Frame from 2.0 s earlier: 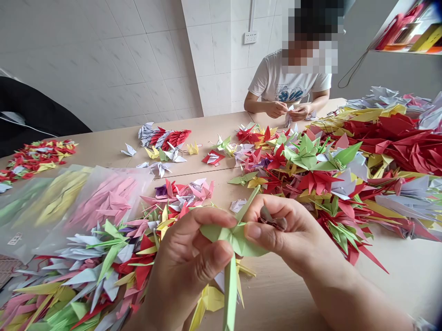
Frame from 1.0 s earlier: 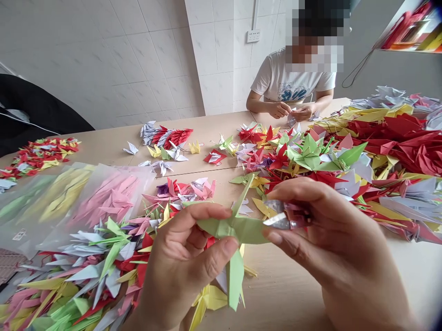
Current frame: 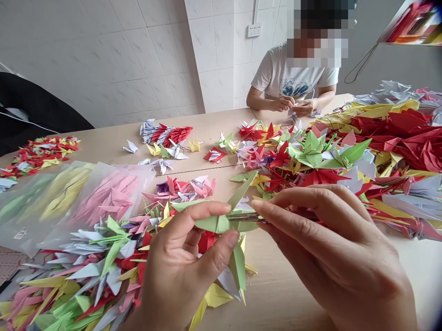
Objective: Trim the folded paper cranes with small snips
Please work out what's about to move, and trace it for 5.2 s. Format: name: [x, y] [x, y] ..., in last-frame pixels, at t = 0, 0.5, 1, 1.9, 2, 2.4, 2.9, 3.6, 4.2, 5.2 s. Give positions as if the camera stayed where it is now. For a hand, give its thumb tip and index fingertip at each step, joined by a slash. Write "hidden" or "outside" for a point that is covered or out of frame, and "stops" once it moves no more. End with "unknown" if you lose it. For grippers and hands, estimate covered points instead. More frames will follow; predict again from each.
light green paper crane: [227, 223] [228, 233] [225, 231] [225, 230] [226, 230] [227, 230] [227, 230] stops
small pink-handled snips: [256, 218] [262, 224] [263, 223] [257, 225] [257, 225] [257, 225] [258, 227] stops
left hand: [236, 228]/[225, 212] [227, 233]/[223, 220] [226, 226]/[222, 216] [223, 230]/[220, 215] [226, 231]/[221, 216] [226, 231]/[223, 216] [226, 230]/[226, 220] [226, 230]/[228, 221] stops
right hand: [282, 220]/[254, 208] [272, 226]/[249, 210] [279, 223]/[257, 204] [283, 228]/[261, 218] [282, 227]/[258, 217] [283, 224]/[258, 218] [281, 228]/[260, 221] [285, 236]/[263, 221] [280, 231]/[260, 224] [281, 228]/[256, 220]

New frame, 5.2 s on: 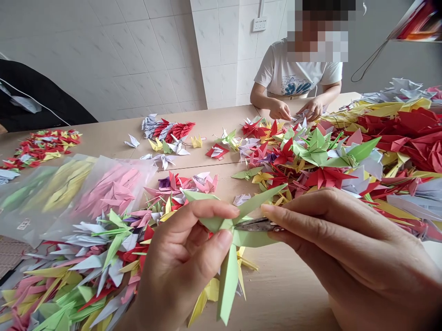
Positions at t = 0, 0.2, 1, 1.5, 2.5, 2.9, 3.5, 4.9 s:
light green paper crane: [231, 227] [230, 227] [233, 222] [230, 218] [247, 240] [247, 224] hidden hidden
small pink-handled snips: [264, 225] [266, 224] [294, 220] [298, 232] [312, 232] [296, 234] [421, 139] [282, 239]
pink paper crane: [207, 184] [207, 184] [207, 184] [207, 184] [207, 184] [207, 184] [207, 184] [231, 227]
left hand: [233, 226]/[236, 217] [232, 227]/[235, 215] [228, 230]/[222, 207] [227, 224]/[221, 204] [244, 241]/[237, 222] [233, 201]/[220, 190] [217, 203]/[216, 199] [214, 201]/[213, 192]
right hand: [288, 225]/[263, 216] [290, 225]/[267, 213] [290, 230]/[282, 207] [281, 237]/[271, 218] [263, 267]/[278, 269] [265, 238]/[281, 251] [399, 138]/[385, 140] [269, 239]/[266, 230]

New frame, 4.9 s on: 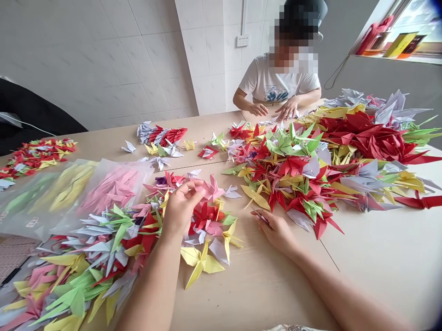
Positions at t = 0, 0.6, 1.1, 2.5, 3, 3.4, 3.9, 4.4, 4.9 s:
small pink-handled snips: [263, 219] hidden hidden [236, 161] [241, 163] [237, 167] [236, 168] [232, 161] [233, 195]
pink paper crane: [212, 191] [225, 196] [223, 205] [217, 185] [221, 183] [222, 193] [221, 194] [217, 195] [214, 198]
left hand: [204, 187]/[203, 182] [223, 204]/[222, 192] [215, 206]/[219, 201] [211, 184]/[208, 187] [221, 196]/[228, 180] [222, 195]/[216, 192] [217, 199]/[213, 191] [222, 200]/[218, 191] [220, 205]/[221, 191]
right hand: [252, 220]/[251, 213] [224, 193]/[221, 191] unknown

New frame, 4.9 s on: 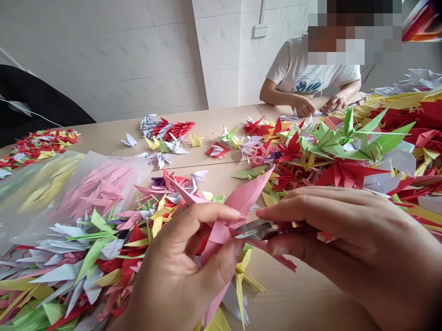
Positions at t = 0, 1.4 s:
right hand: [271, 231]/[262, 232] [262, 231]/[256, 227]

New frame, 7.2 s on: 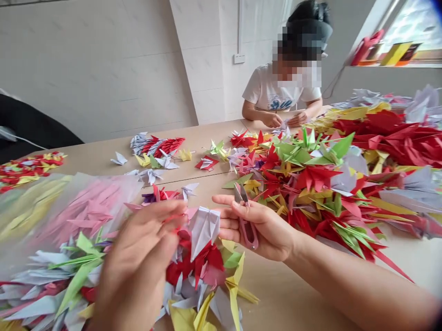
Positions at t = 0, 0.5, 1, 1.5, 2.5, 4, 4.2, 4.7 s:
small pink-handled snips: [247, 219] [234, 220] [233, 215] [236, 220] [234, 223] [240, 195] [252, 179] [249, 198]
white paper crane: [204, 228] [207, 228] [204, 225] [216, 217] [215, 222] [198, 209] [199, 208] [208, 222]
right hand: [229, 205]/[216, 201] [219, 207]/[210, 205] [216, 224]/[210, 211] [220, 219]/[222, 226] [216, 224]/[217, 226] [223, 201]/[217, 201] [238, 184]/[224, 187] [247, 208]/[232, 202]

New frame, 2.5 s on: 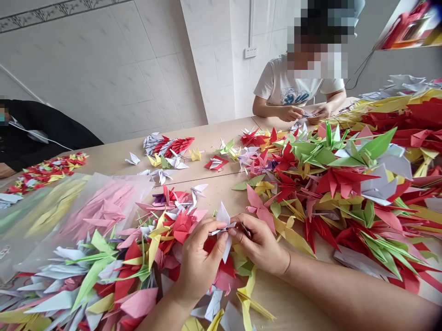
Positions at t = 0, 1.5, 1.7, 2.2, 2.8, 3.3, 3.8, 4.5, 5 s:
small pink-handled snips: [244, 229] [252, 200] [266, 184] [263, 206] [249, 228] [249, 235] [248, 239] stops
white paper crane: [224, 227] [206, 214] [207, 214] [217, 232] [224, 232] [227, 236] [227, 239] [232, 241] [232, 240]
left hand: [223, 232]/[227, 228] [210, 218]/[210, 212] [208, 216]/[211, 208] [215, 234]/[217, 226] [223, 236]/[224, 236] [226, 239]/[227, 244] [227, 241]/[229, 247] [224, 249]/[225, 247] [225, 249]/[223, 251]
right hand: [226, 229]/[226, 231] [233, 207]/[227, 205] [250, 189]/[234, 191] [261, 218]/[243, 208] [248, 235]/[243, 236] [248, 242]/[242, 237] [248, 243]/[242, 244] [254, 240]/[246, 238] [255, 239]/[252, 241]

